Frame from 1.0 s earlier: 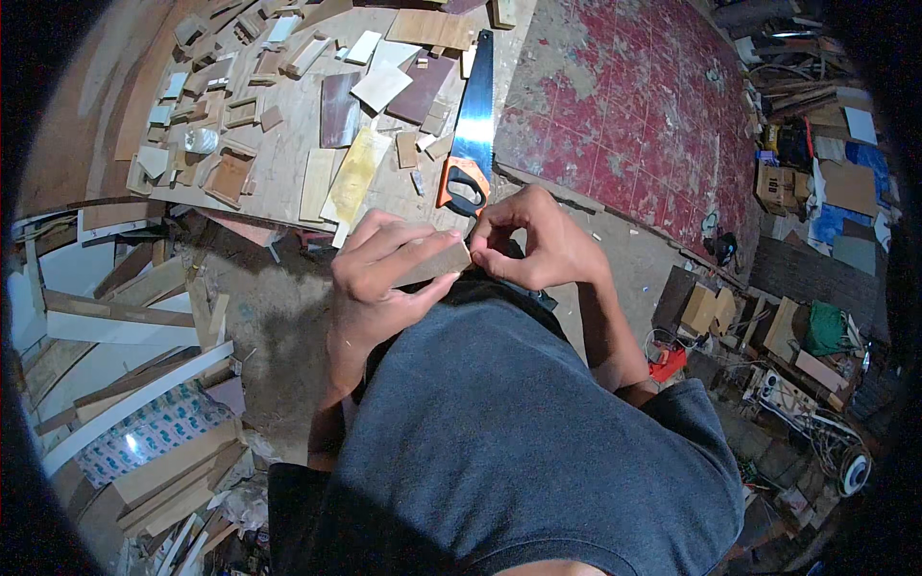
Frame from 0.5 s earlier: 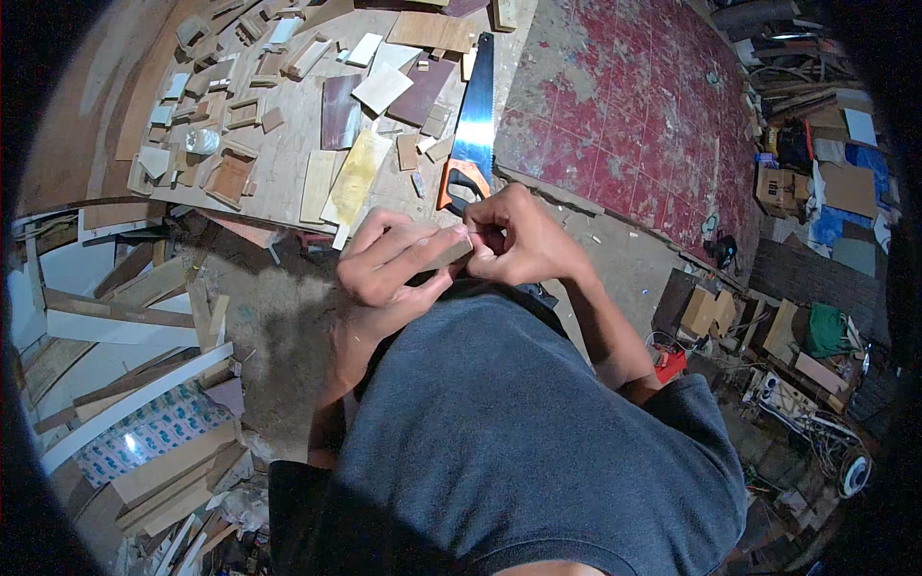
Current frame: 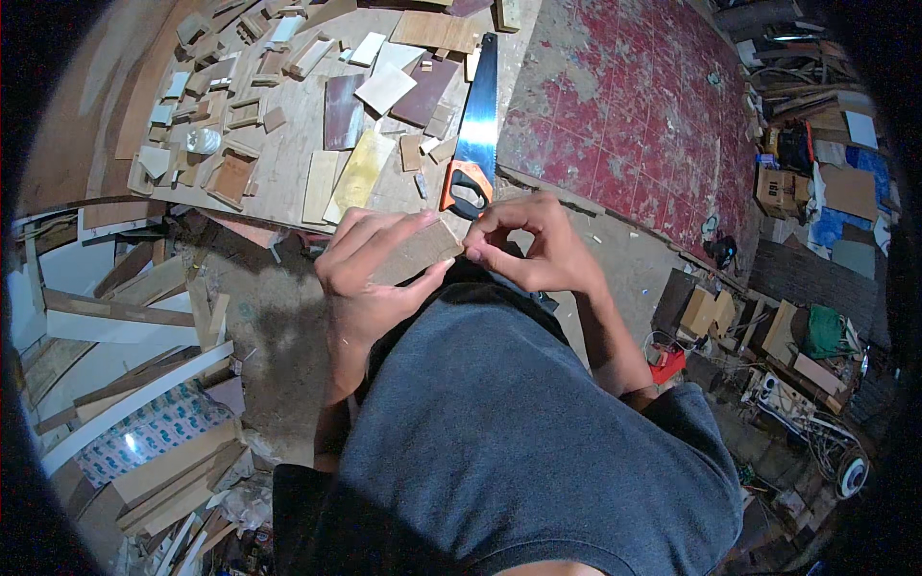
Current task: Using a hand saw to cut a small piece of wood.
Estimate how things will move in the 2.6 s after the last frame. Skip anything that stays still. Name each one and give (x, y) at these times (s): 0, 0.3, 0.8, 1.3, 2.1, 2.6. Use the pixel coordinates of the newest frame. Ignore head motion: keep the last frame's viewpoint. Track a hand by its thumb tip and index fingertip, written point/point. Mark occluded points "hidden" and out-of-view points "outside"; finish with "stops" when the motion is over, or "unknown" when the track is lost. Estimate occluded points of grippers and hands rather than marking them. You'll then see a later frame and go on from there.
small rectangular wood piece: (415, 253) (412, 256) (393, 258) (354, 258) (460, 275) (422, 291)
left hand: (433, 258)/(433, 211) (424, 260)/(430, 214) (400, 271)/(410, 222) (375, 267)/(362, 221) (472, 273)/(450, 250) (426, 255)/(431, 252)
right hand: (476, 250)/(478, 246) (466, 254)/(470, 246) (435, 265)/(453, 262) (491, 253)/(496, 265) (487, 259)/(479, 253) (442, 259)/(435, 246)

